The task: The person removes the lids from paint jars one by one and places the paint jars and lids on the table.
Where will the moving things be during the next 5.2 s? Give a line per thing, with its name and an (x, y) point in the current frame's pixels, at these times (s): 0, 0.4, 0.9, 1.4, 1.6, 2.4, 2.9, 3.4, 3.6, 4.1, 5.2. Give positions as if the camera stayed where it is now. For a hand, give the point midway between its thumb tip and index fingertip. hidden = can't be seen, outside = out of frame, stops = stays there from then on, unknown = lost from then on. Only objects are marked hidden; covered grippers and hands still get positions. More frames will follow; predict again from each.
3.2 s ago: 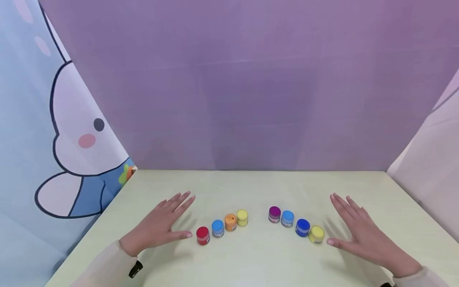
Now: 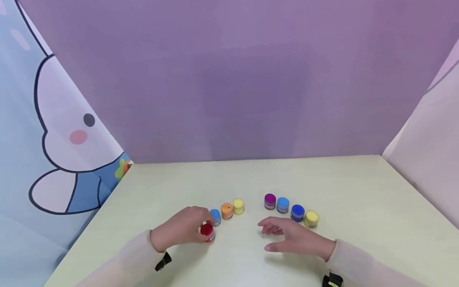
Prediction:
red paint jar: (208, 235) (220, 238) (242, 240) (255, 243) (258, 245) stops
red jar lid: (207, 230) (219, 232) (240, 235) (254, 238) (257, 239) stops
left hand: (210, 233) (222, 236) (244, 241) (258, 245) (261, 246) (264, 249) (262, 248) (263, 249) (263, 247) (261, 246) (264, 242)
right hand: (261, 237) (257, 243) stops

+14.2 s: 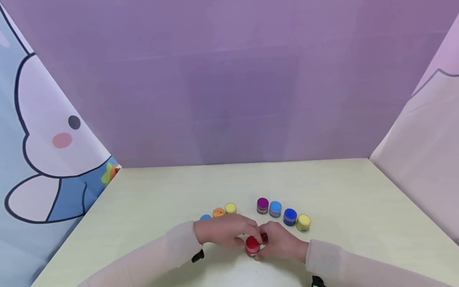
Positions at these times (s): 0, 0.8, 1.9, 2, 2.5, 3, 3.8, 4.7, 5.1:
red paint jar: (252, 250) (254, 248) (253, 247) (253, 246) (253, 246) (253, 245) (253, 246) (242, 247) (206, 244)
red jar lid: (252, 242) (253, 242) (231, 261) (228, 265) outside stops
left hand: (252, 246) (255, 246) (232, 263) (228, 268) outside (227, 281) (251, 247) (243, 254) (207, 251)
right hand: (251, 250) (250, 250) (250, 249) (250, 250) (250, 250) (250, 250) (255, 246) stops

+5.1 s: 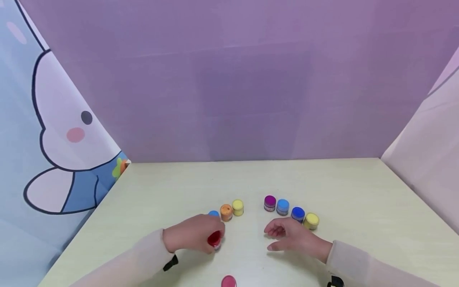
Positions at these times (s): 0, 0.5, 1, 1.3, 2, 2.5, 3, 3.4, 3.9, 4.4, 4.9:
red paint jar: (215, 240) (194, 231) (194, 228) stops
light blue paint jar: (214, 214) (214, 214) (214, 214) (214, 214) (214, 219) (222, 227) (248, 242) (261, 245) stops
light blue jar lid: (214, 213) (214, 213) (214, 213) (214, 213) (213, 215) (220, 223) (246, 236) (259, 240) stops
left hand: (215, 246) (193, 238) (194, 234) (197, 233) (214, 219) (223, 227) (248, 244) (264, 248) stops
right hand: (265, 241) (263, 241) (262, 240) (261, 241) (258, 240) (258, 241) (259, 242) (258, 243) stops

